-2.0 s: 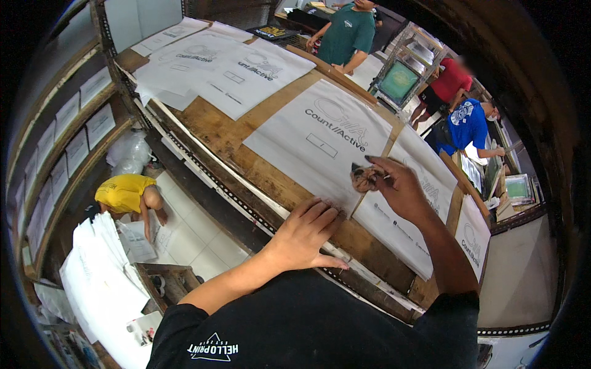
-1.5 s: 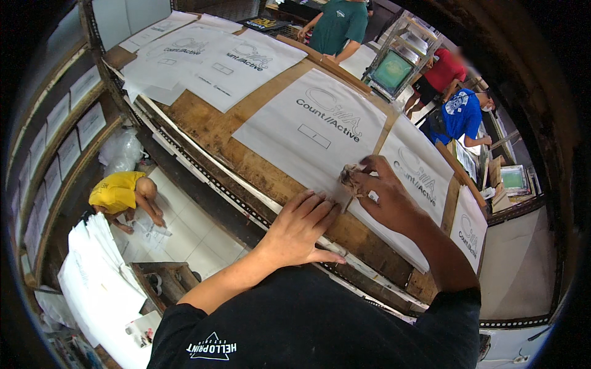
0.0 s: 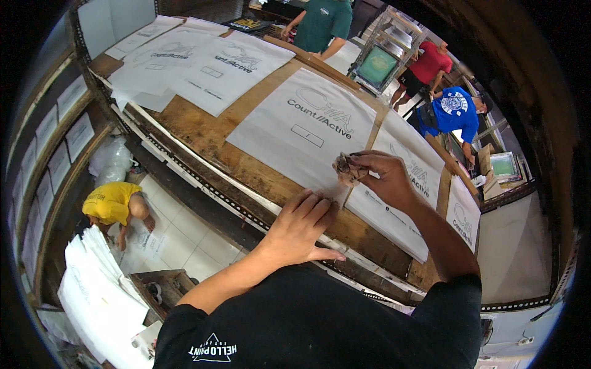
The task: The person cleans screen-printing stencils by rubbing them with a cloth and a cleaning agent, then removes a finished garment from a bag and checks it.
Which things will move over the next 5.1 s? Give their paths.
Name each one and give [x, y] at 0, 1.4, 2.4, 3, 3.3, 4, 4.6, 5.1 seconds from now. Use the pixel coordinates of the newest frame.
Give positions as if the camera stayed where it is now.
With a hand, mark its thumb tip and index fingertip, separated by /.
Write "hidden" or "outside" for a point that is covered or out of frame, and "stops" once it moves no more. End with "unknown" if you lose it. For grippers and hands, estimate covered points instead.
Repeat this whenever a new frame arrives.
ink-stained beige rag: [348, 169] [245, 109] [234, 126] [336, 151] [357, 173] [276, 139] [310, 148] [312, 171]
right hand: [357, 174]/[351, 158] [257, 115]/[247, 99] [241, 132]/[230, 120] [348, 161]/[344, 142] [359, 180]/[360, 167] [281, 146]/[277, 132] [319, 151]/[320, 141] [319, 182]/[314, 166]

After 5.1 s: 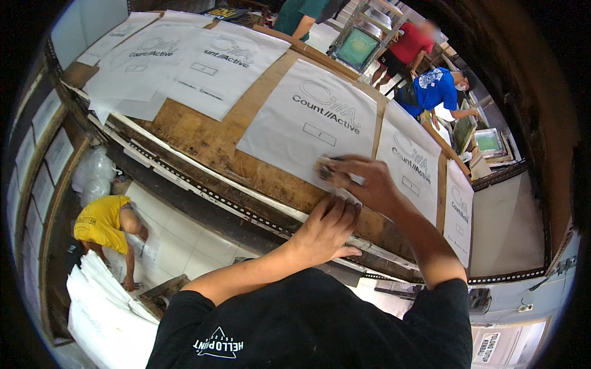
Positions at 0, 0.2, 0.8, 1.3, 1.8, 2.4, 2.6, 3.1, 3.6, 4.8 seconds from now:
ink-stained beige rag: [330, 172] [266, 146] [347, 149] [337, 161] [248, 116] [363, 178] [342, 179] [226, 126] [359, 163] [259, 107]
right hand: [337, 181]/[331, 166] [275, 156]/[265, 143] [358, 158]/[351, 140] [345, 169]/[340, 155] [253, 122]/[244, 109] [369, 188]/[364, 175] [351, 189]/[345, 175] [235, 129]/[225, 118] [368, 172]/[364, 156] [277, 112]/[265, 90]

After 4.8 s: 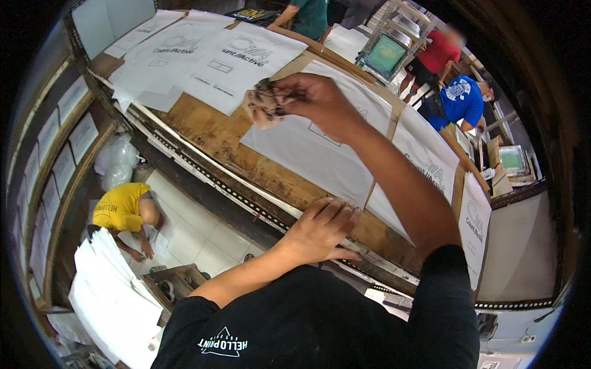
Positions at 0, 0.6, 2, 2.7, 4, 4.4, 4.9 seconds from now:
ink-stained beige rag: [266, 103] [371, 241] [298, 248] [221, 307] [202, 353] outside outside
left hand: [357, 255]/[356, 212] [352, 255]/[349, 212] [306, 303]/[295, 290] [257, 363]/[249, 358] outside outside outside
right hand: [282, 109]/[273, 88] [412, 264]/[417, 239] [363, 295]/[352, 270] [220, 363]/[207, 353] outside outside outside

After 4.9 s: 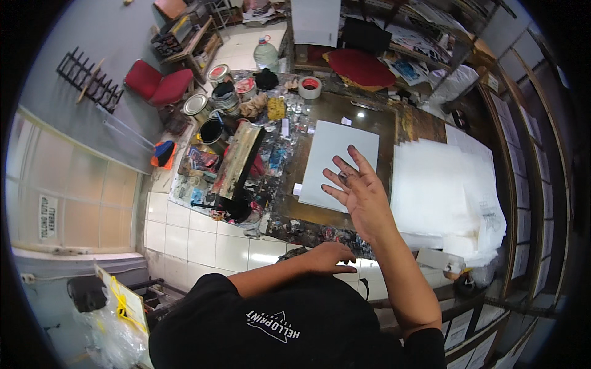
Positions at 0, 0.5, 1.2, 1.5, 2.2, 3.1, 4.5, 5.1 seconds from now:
left hand: [354, 273]/[351, 263] [369, 292]/[362, 282] [380, 314]/[374, 299] [377, 309]/[370, 295] [325, 278]/[310, 276] [222, 251]/[215, 256] [146, 230]/[146, 239] [147, 162]/[144, 169]
right hand: [349, 170]/[349, 148] [477, 270]/[473, 248] outside/[419, 352] outside/[402, 351] [373, 327]/[367, 329] [329, 304]/[328, 308] [217, 252]/[228, 259] [158, 146]/[164, 153]

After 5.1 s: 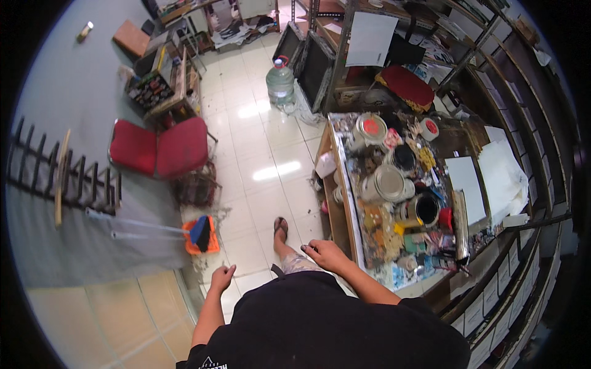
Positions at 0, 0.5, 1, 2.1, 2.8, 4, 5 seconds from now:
left hand: [234, 268]/[228, 277] [204, 203]/[199, 214] [227, 106]/[217, 113] [373, 80]/[365, 80] [421, 95]/[417, 93] [428, 138]/[428, 138] [431, 138]/[425, 133]
right hand: [304, 249]/[311, 251] [284, 135]/[289, 148] [301, 76]/[301, 87] [436, 93]/[432, 97] [474, 134]/[478, 138] [474, 123]/[480, 140] [476, 129]/[481, 144]

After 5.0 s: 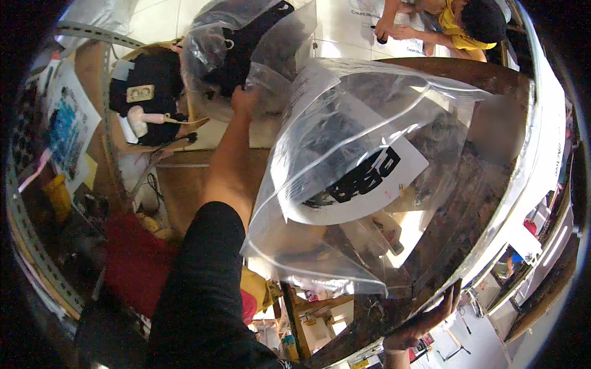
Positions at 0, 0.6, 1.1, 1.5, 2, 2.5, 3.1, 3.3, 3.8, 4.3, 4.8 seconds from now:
black cloth: hidden [194, 68] hidden outside outside outside outside outside [403, 359] [430, 349] [461, 328]
left hand: [261, 89]/[238, 87] [181, 52]/[187, 56] unknown
right hand: [428, 320]/[454, 286] [417, 323]/[451, 276] [420, 313]/[443, 283] outside outside outside outside outside [408, 359]/[407, 356] [434, 352]/[434, 349] [461, 333]/[465, 328]

